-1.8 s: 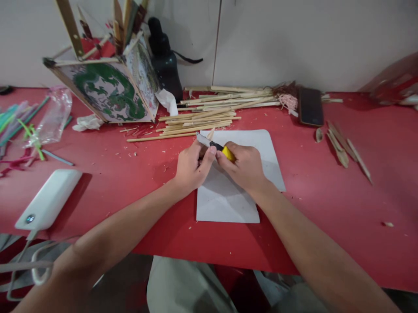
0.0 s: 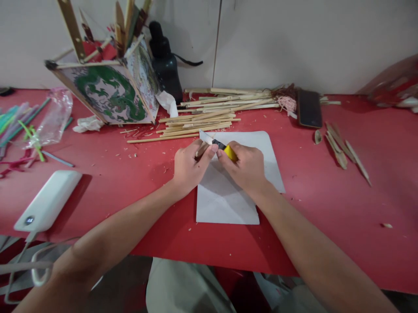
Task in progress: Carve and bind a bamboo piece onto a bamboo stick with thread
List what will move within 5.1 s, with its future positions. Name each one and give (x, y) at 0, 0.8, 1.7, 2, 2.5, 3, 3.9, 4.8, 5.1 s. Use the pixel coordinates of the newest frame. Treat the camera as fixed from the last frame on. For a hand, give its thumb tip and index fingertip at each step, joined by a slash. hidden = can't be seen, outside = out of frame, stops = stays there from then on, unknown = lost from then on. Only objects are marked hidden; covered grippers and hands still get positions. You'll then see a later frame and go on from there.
left hand: (218, 147)/(202, 158) (215, 148)/(209, 151) (216, 148)/(211, 153) (216, 148)/(211, 153) (217, 147)/(209, 155) (219, 148)/(200, 160) (218, 149)/(203, 160) (219, 148)/(198, 161) (217, 149)/(202, 160)

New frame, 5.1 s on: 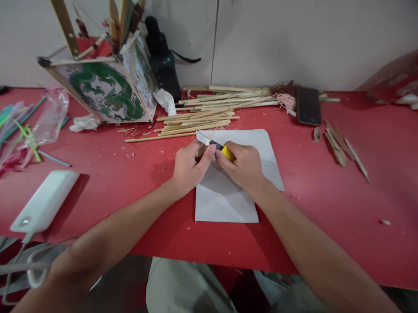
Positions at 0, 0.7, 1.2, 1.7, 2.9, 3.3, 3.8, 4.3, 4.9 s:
short bamboo piece: (201, 151) (199, 149) (201, 151) (202, 151) (199, 150) (202, 151) (205, 146) (206, 147) (204, 143)
left hand: (216, 147)/(201, 158) (217, 145)/(196, 160) (215, 146)/(199, 159) (214, 146)/(203, 158) (217, 144)/(196, 159) (214, 145)/(204, 158) (212, 145)/(210, 148) (213, 147)/(209, 153) (209, 146)/(210, 147)

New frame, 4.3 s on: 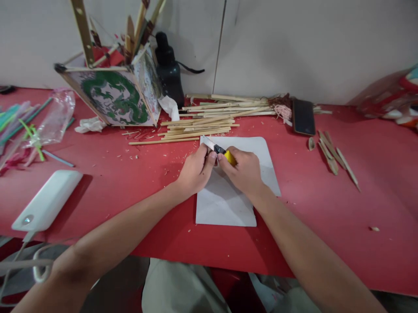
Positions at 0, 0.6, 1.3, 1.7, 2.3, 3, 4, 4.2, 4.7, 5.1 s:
short bamboo piece: (208, 152) (206, 149) (208, 149) (206, 153) (206, 155) (204, 157) stops
left hand: (215, 153)/(211, 158) (211, 151)/(212, 152) (211, 149)/(212, 154) (212, 154)/(211, 157) (219, 151)/(210, 166) (221, 152)/(200, 168) (220, 153)/(202, 170) (222, 153)/(198, 169) (223, 157)/(206, 166) (223, 155)/(206, 170)
right hand: (219, 155)/(227, 162) (221, 152)/(231, 161) (219, 153)/(232, 161) (217, 157)/(229, 164) (216, 161)/(226, 166) (215, 158)/(227, 165) (216, 160)/(227, 166) (217, 159)/(229, 166) (217, 160)/(229, 165) (219, 163)/(219, 160)

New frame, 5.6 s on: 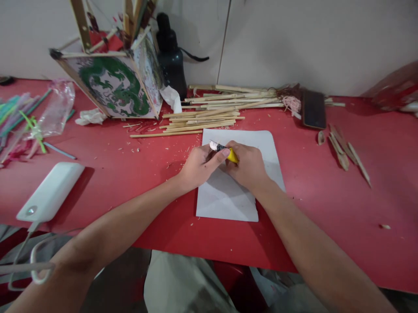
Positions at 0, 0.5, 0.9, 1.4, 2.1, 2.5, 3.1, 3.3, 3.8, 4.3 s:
left hand: (232, 153)/(215, 162) (230, 151)/(214, 162) (235, 155)/(211, 164) (234, 149)/(202, 160) (237, 155)/(210, 163) (232, 151)/(204, 161) (240, 160)/(212, 166) (237, 159)/(208, 166) (236, 157)/(205, 166) (235, 155)/(202, 166)
right hand: (228, 160)/(223, 153) (230, 162)/(225, 156) (232, 159)/(228, 152) (233, 153)/(228, 149) (231, 159)/(227, 155) (233, 154)/(227, 150) (231, 162)/(229, 160) (231, 160)/(230, 157) (231, 161)/(227, 157) (231, 159)/(226, 154)

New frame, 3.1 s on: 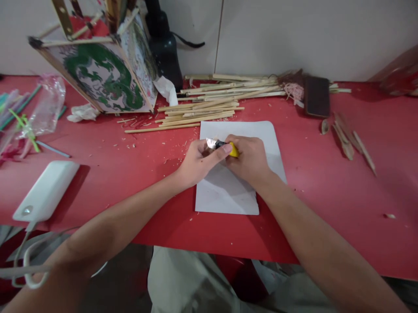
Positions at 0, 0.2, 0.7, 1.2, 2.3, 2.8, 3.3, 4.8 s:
left hand: (238, 152)/(209, 159) (236, 151)/(206, 159) (234, 149)/(203, 159) (234, 147)/(199, 160) (230, 145)/(213, 147) (229, 143)/(217, 143) (233, 146)/(207, 157) (229, 142)/(212, 148)
right hand: (230, 155)/(227, 153) (230, 153)/(228, 150) (230, 153)/(225, 150) (230, 152)/(225, 147) (229, 150)/(226, 147) (227, 151)/(225, 148) (231, 150)/(228, 145) (229, 147)/(227, 144)

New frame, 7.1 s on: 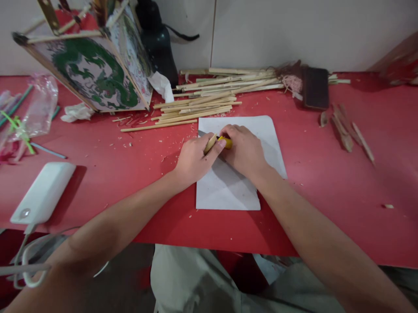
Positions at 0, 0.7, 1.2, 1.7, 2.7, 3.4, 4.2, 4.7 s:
yellow and black utility knife: (220, 141) (230, 128) (223, 131) (218, 139) stops
short bamboo piece: (210, 143) (201, 136) hidden hidden (202, 136) (201, 142) stops
left hand: (227, 141)/(209, 153) (211, 132)/(211, 149) unknown
right hand: (221, 145)/(221, 138) (222, 127)/(226, 124) (222, 132)/(225, 139) (211, 141)/(221, 146) stops

